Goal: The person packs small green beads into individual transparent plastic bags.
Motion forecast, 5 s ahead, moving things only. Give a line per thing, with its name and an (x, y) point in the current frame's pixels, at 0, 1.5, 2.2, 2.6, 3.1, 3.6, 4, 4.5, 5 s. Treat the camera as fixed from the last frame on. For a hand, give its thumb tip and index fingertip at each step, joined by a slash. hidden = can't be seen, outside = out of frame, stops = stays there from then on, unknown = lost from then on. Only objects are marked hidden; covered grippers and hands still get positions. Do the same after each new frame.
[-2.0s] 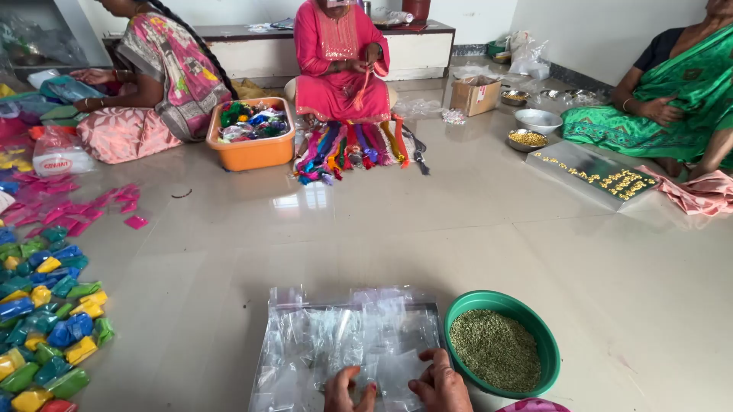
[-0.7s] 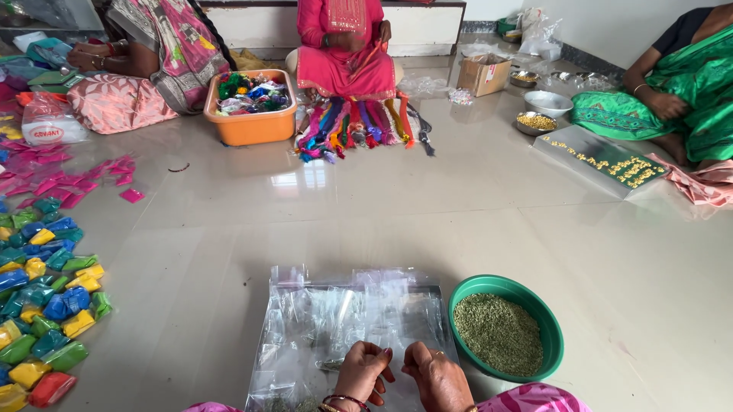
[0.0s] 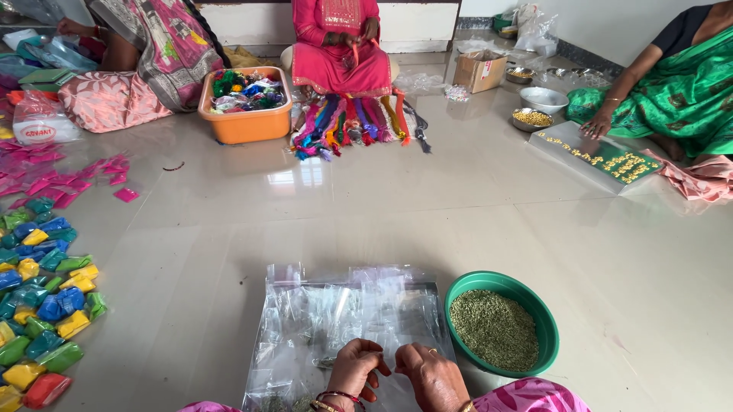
small clear plastic bag: (393, 368) (387, 376) (387, 380) (386, 381) (344, 372) hidden hidden hidden hidden
small clear plastic bag: hidden hidden hidden hidden hidden hidden hidden (383, 350) (401, 341)
left hand: (377, 355)/(380, 350) (380, 360)/(381, 358) (381, 365)/(381, 363) (383, 366)/(383, 367) (333, 346)/(334, 349) (321, 332)/(312, 336) (391, 389)/(376, 363) (386, 367)/(384, 365) (372, 352)/(371, 357)
right hand: (411, 368)/(404, 362) (469, 346)/(478, 340) (397, 368)/(391, 362) (394, 370)/(394, 371) (478, 336)/(480, 331) (479, 341)/(477, 338) (484, 334)/(482, 333) (475, 338)/(484, 333) (435, 325)/(433, 320)

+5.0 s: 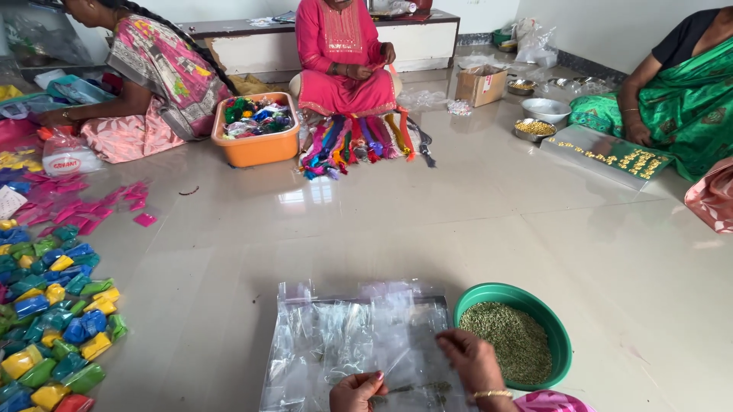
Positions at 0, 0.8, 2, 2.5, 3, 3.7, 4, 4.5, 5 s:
small clear plastic bag: (408, 362) (396, 358) (390, 376) (395, 383) (398, 386) (393, 392) (396, 392) (394, 398) (402, 388)
left hand: (380, 373)/(379, 379) (383, 367)/(382, 378) (383, 364)/(361, 345) (388, 384)/(373, 372) (382, 374)/(381, 371) (385, 376)/(386, 378) (385, 379)/(388, 381) (390, 383)/(390, 385) (388, 372)/(396, 380)
right hand: (441, 344)/(439, 338) (410, 362)/(414, 345) (400, 392)/(405, 389) (403, 408)/(405, 407) outside/(407, 407) (493, 343)/(487, 341) (445, 358)/(439, 348) (401, 388)/(398, 385) (406, 389)/(405, 358)

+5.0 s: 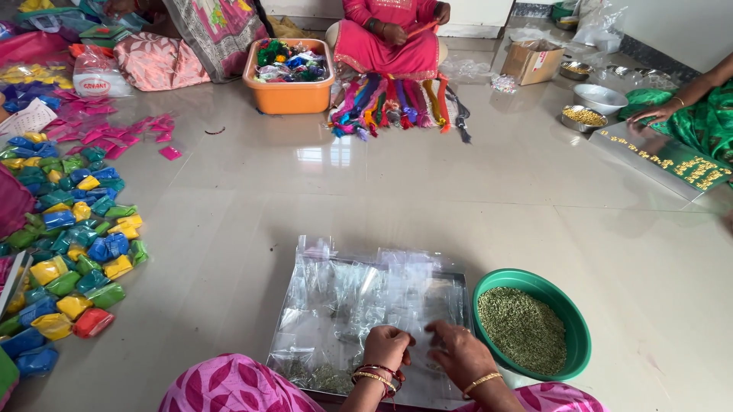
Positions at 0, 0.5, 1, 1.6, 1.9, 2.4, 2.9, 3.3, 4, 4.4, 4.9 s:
small clear plastic bag: hidden hidden hidden (413, 352) (421, 344) (424, 334) (422, 335) (419, 345) (409, 344) (412, 348) (413, 355)
left hand: (407, 335)/(413, 344) (406, 347)/(402, 344) (403, 377)/(406, 360) (393, 357)/(395, 345) (406, 330)/(396, 333) (413, 335)/(411, 340) (414, 329)/(409, 340) (412, 331)/(403, 329) (397, 324)/(396, 324) (406, 332)/(406, 330) (411, 337)/(410, 340)
right hand: (425, 355)/(428, 325) (446, 329)/(442, 325) (434, 378)/(435, 350) (438, 367)/(435, 363) (448, 346)/(445, 344) (445, 329)/(445, 322) (441, 329)/(441, 314) (431, 342)/(431, 339) (481, 319)/(480, 316) (519, 332)/(513, 329) (421, 348)/(416, 340)

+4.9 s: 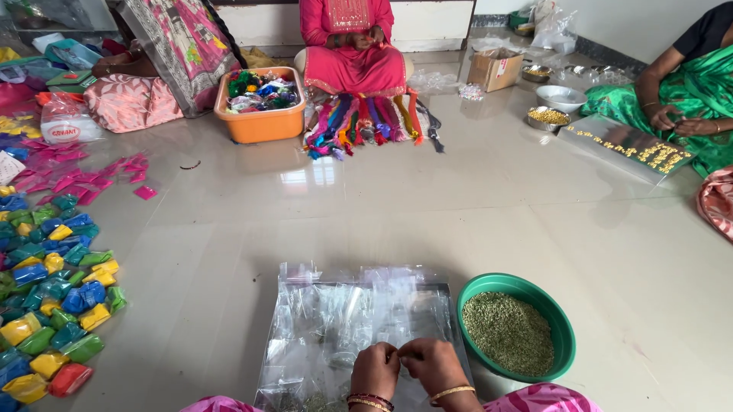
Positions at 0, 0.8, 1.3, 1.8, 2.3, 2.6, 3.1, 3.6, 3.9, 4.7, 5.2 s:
left hand: (395, 351)/(395, 354) (397, 352)/(398, 360) (374, 357)/(372, 360) (402, 402)/(391, 375) outside/(384, 378) outside/(382, 366) outside/(388, 375) (382, 383)/(383, 373) (372, 385)/(376, 380) (401, 397)/(397, 369) (397, 370)/(398, 365)
right hand: (406, 361)/(401, 353) (406, 367)/(412, 367) (453, 378)/(452, 380) (456, 372)/(452, 371) (447, 375)/(445, 374) (434, 411)/(432, 393) outside/(432, 389) (434, 388)/(432, 383) (443, 372)/(442, 369) (427, 375)/(435, 363) (427, 385)/(436, 368)

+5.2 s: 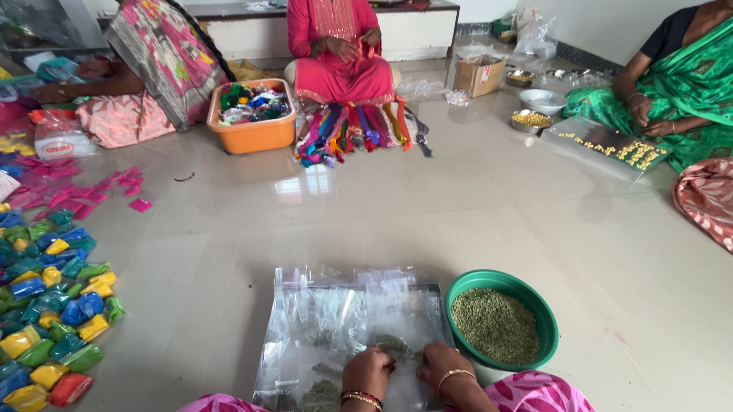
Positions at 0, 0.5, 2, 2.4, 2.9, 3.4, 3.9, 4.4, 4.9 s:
small clear plastic bag: (405, 371) (392, 353) (384, 344) (389, 359) (387, 372) (384, 367) (387, 368) (392, 374) (393, 373)
left hand: (391, 366)/(392, 361) (381, 353)/(381, 355) (377, 347)/(377, 353) (382, 350)/(371, 345) (374, 350)/(373, 353) (376, 349)/(377, 356) (378, 351)/(379, 359) (381, 355)/(381, 365) (385, 352)/(386, 366)
right hand: (421, 379)/(429, 363) (409, 349)/(403, 355) (402, 357)/(404, 337) (399, 363)/(399, 360) (399, 383)/(392, 380) (488, 331)/(489, 332) (456, 317)/(454, 310) (399, 370)/(397, 367) (397, 364)/(397, 359)

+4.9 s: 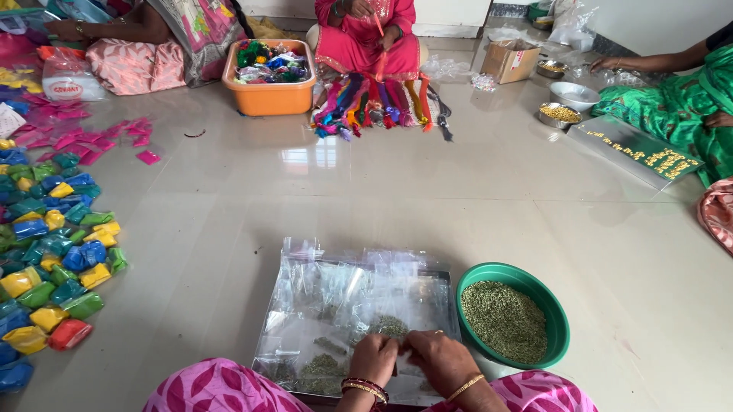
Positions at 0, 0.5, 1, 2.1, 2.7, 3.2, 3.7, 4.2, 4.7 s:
small clear plastic bag: hidden hidden hidden (393, 335) (392, 343) (379, 344) (385, 345) stops
left hand: (395, 339)/(394, 353) (384, 375)/(379, 351) (371, 339)/(373, 338) (387, 336)/(384, 346) (389, 339)/(375, 322) (372, 349)/(371, 336) (376, 335)/(377, 333) stops
right hand: (408, 354)/(408, 348) (441, 371)/(441, 373) (436, 361)/(438, 348) (408, 341)/(411, 324) (402, 359)/(404, 355) (458, 311)/(455, 306) (483, 327)/(482, 316) (529, 291)/(530, 285) (518, 297)/(517, 290)

